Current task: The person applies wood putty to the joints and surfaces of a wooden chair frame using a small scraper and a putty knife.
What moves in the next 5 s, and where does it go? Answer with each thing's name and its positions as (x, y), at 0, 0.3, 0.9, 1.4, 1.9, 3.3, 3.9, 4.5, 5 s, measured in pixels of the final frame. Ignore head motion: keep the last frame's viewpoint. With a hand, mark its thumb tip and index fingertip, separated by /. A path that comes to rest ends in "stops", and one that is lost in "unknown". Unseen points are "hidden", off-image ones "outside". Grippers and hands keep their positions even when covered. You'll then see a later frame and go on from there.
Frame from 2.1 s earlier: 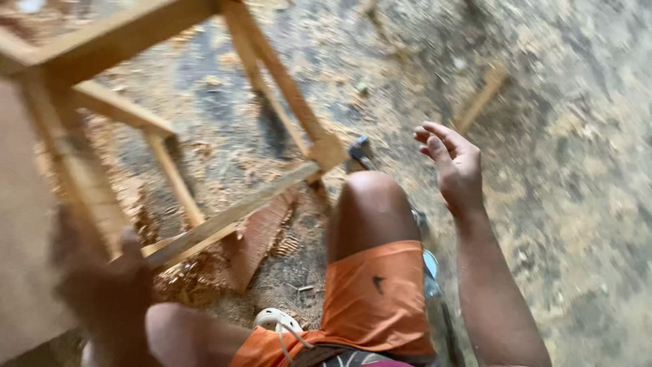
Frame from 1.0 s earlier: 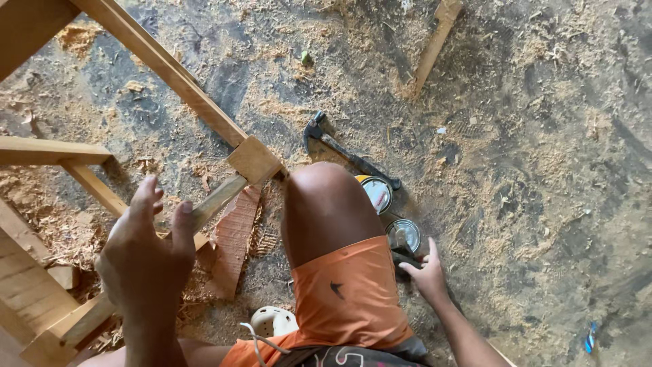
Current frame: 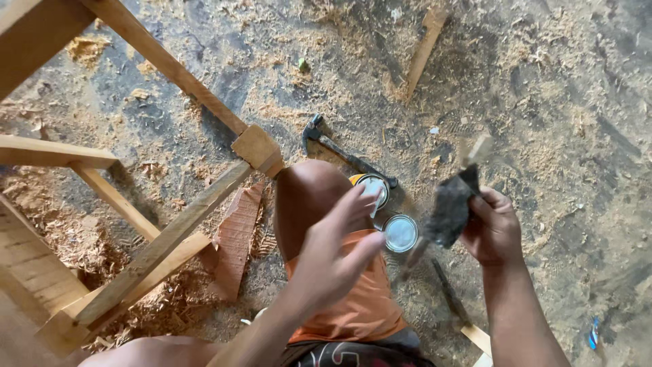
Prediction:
dark metal scraper blade: (458, 199) (393, 191) (231, 195) (189, 167) (228, 194) (352, 163) (393, 134) (422, 127) (424, 121)
mottled gray scraper blade: (448, 212) (385, 216) (239, 222) (205, 173) (226, 220) (342, 177) (378, 148) (403, 142) (403, 138)
long narrow putty knife: (444, 207) (367, 218) (216, 196) (180, 158) (200, 208) (293, 231) (305, 200) (352, 173) (355, 172)
short mixing stick: hidden hidden (177, 174) (107, 143) (143, 196) hidden hidden hidden (368, 168)
blue putty can: (399, 233) (413, 225) (445, 207) (475, 189) (319, 191) stops
round metal can lid: (400, 233) (417, 224) (457, 203) (498, 181) (323, 189) (315, 189) stops
left hand: (373, 237)/(360, 190) (382, 204)/(390, 205) (233, 227)/(235, 237) (201, 184)/(203, 186) (225, 225)/(235, 218) (291, 224)/(303, 221) (313, 206)/(307, 203) (360, 176)/(351, 171) (361, 177)/(350, 167)
right hand: (473, 195)/(468, 194) (424, 198)/(413, 201) (396, 231)/(415, 197) (471, 219)/(492, 158) (327, 223)/(318, 172) (355, 175)/(352, 174) (400, 143)/(399, 142) (428, 138)/(427, 138) (429, 134)/(428, 136)

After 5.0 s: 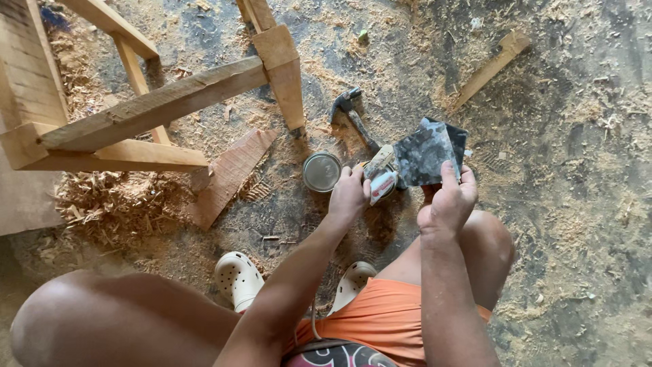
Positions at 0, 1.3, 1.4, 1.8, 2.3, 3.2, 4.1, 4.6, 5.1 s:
dark metal scraper blade: (451, 147) (454, 149) (461, 157) (448, 162) (319, 159) (296, 231) (274, 205) (263, 203) (259, 209)
mottled gray scraper blade: (424, 155) (429, 157) (435, 164) (422, 172) (324, 179) (387, 183) (279, 237) (278, 228) (281, 224)
long narrow putty knife: (365, 173) (359, 143) (356, 139) (354, 134) stops
left hand: (368, 180)/(362, 167) (362, 147)/(359, 144) (363, 134)/(360, 131) (358, 120)/(352, 116) (303, 188)/(307, 189) (282, 243)/(290, 248) (269, 211)/(277, 212) (261, 212)/(269, 221) (262, 219)/(271, 221)
right hand: (451, 161)/(449, 163) (457, 165)/(455, 161) (462, 172)/(459, 167) (452, 178)/(452, 174) (338, 188)/(347, 176) (387, 166)/(382, 171) (290, 251)/(283, 225) (293, 244)/(280, 217) (293, 228)/(290, 209)

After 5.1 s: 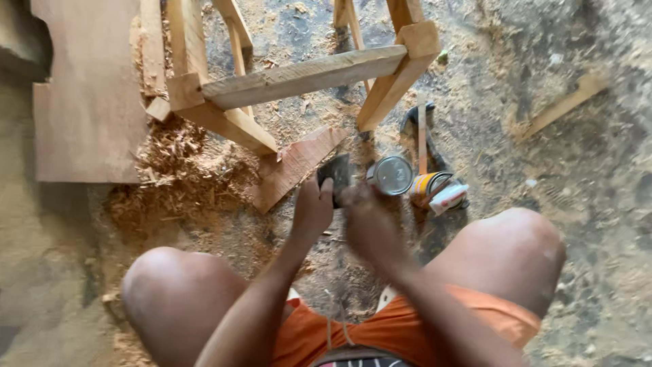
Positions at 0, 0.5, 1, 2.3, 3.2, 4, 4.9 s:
dark metal scraper blade: (333, 176) (337, 179) (307, 184) (306, 196) (361, 190) (331, 209) (289, 155)
mottled gray scraper blade: (351, 194) (381, 168) (288, 256) (362, 166) (390, 172) (348, 199) (308, 189)
left hand: (336, 184)/(339, 191) (328, 180)/(330, 180) (308, 176)/(323, 185) (319, 180)/(327, 185) (343, 181)/(348, 178) (313, 188)/(316, 186) (277, 159)/(278, 145)
right hand: (363, 199)/(363, 182) (373, 186)/(380, 178) (310, 249)/(291, 224) (373, 163)/(369, 149) (385, 159)/(370, 162) (368, 172)/(379, 171) (333, 185)/(337, 180)

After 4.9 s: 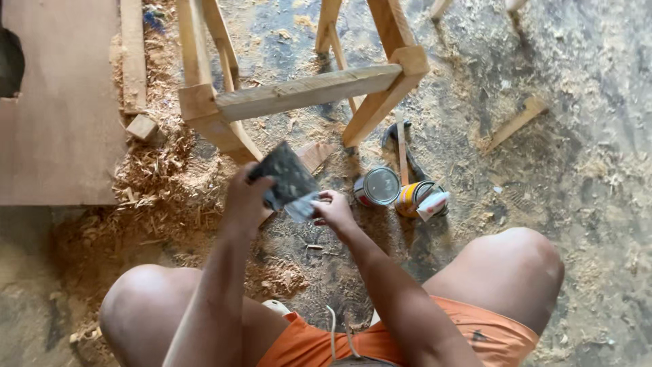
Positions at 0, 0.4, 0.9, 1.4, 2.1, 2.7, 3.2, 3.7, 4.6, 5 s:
dark metal scraper blade: (283, 175) (295, 178) (296, 171) (277, 164) (280, 170) (325, 175) (329, 182) (318, 196) stops
mottled gray scraper blade: (301, 208) hidden hidden hidden (276, 188) stops
long narrow putty knife: (402, 149) (402, 149) (402, 149) (402, 149) (402, 149) (402, 149) (415, 140) (405, 122) (394, 179) (397, 188)
round metal can lid: (381, 186) (379, 175) (374, 183) (388, 167) (288, 176) stops
left hand: (273, 179)/(271, 167) (288, 179)/(282, 170) (291, 169)/(287, 168) (265, 159)/(267, 156) (260, 164)/(264, 160) (307, 163)/(311, 162) (311, 171)/(311, 172) (303, 183)/(305, 186) (306, 192)/(312, 190) (306, 192)/(312, 191)
right hand: (319, 207)/(322, 202) (364, 183)/(389, 166) (348, 198)/(380, 169) (375, 170)/(391, 158) (320, 187)/(317, 198) (428, 191)/(434, 192) (412, 160)/(415, 159) (404, 150)/(407, 151) (404, 194)/(411, 199) (402, 200)/(401, 202)

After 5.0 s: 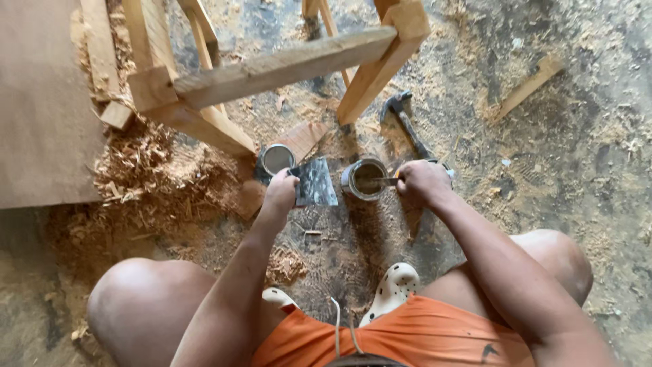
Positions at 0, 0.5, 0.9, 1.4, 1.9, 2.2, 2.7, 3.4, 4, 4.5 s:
dark metal scraper blade: (313, 182) (321, 181) (322, 177) (329, 175) (343, 173) (362, 179) (357, 177) (342, 165) (279, 159) (202, 214)
long narrow putty knife: (399, 180) (408, 177) (417, 176) (433, 180) (441, 177) (428, 180) (421, 167) (420, 156) (346, 163) (251, 152)
round metal can lid: (277, 159) (277, 159) (277, 159) (277, 159) (277, 159) (277, 159) (277, 159) (277, 159) (268, 159) (260, 159)
left hand: (297, 179)/(303, 176) (306, 179)/(309, 178) (306, 180)/(310, 176) (316, 176)/(322, 173) (328, 174)/(335, 171) (339, 178)/(348, 171) (332, 171)/(334, 173) (315, 167)/(314, 169) (253, 157)/(258, 152) (165, 218)/(182, 201)
right hand: (402, 181)/(401, 182) (426, 177)/(423, 171) (438, 178)/(433, 174) (457, 183)/(452, 177) (465, 182)/(458, 177) (449, 183)/(444, 177) (446, 178)/(429, 165) (444, 168)/(428, 157) (360, 177)/(360, 180) (253, 173)/(270, 138)

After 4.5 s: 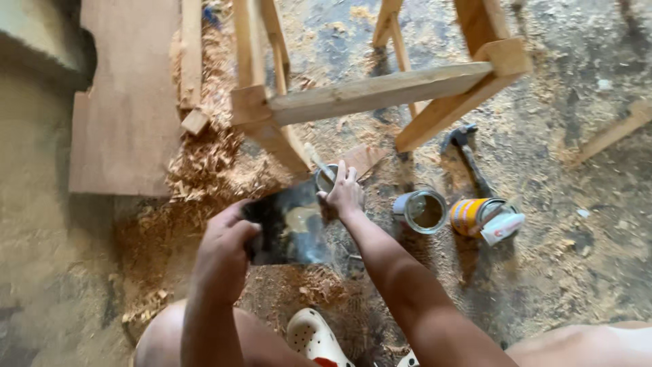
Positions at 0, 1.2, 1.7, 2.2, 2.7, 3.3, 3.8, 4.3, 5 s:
dark metal scraper blade: (286, 226) (255, 219) (359, 210) (382, 201) (380, 196) (401, 215) (405, 235) (440, 224) (421, 204)
long narrow putty knife: (326, 171) hidden (451, 230) (445, 227) (444, 217) (586, 159) (560, 169) (578, 183) (578, 183)
blue putty can: (420, 210) (420, 210) (420, 210) (442, 217) (437, 214) (536, 168) (543, 170) (564, 180) (564, 180)
round metal can lid: (330, 178) (306, 208) (458, 223) (459, 220) (454, 216) (583, 164) (567, 166) (580, 179) (580, 179)
small white and red tube: (502, 226) (502, 226) (502, 226) (502, 226) (502, 226) (502, 226) (502, 226) (521, 242) (438, 256)
left hand: (256, 224)/(271, 210) (222, 229)/(231, 216) (331, 207)/(339, 195) (362, 192)/(369, 188) (362, 189)/(370, 181) (380, 204)/(381, 206) (387, 229)/(394, 225) (420, 226)/(419, 231) (396, 207)/(400, 215)
right hand: (322, 191)/(344, 161) (311, 219)/(311, 184) (437, 229)/(468, 223) (438, 234)/(469, 220) (422, 230)/(475, 205) (531, 172)/(579, 173) (532, 175)/(598, 158) (517, 230)/(540, 236) (430, 266)/(443, 244)

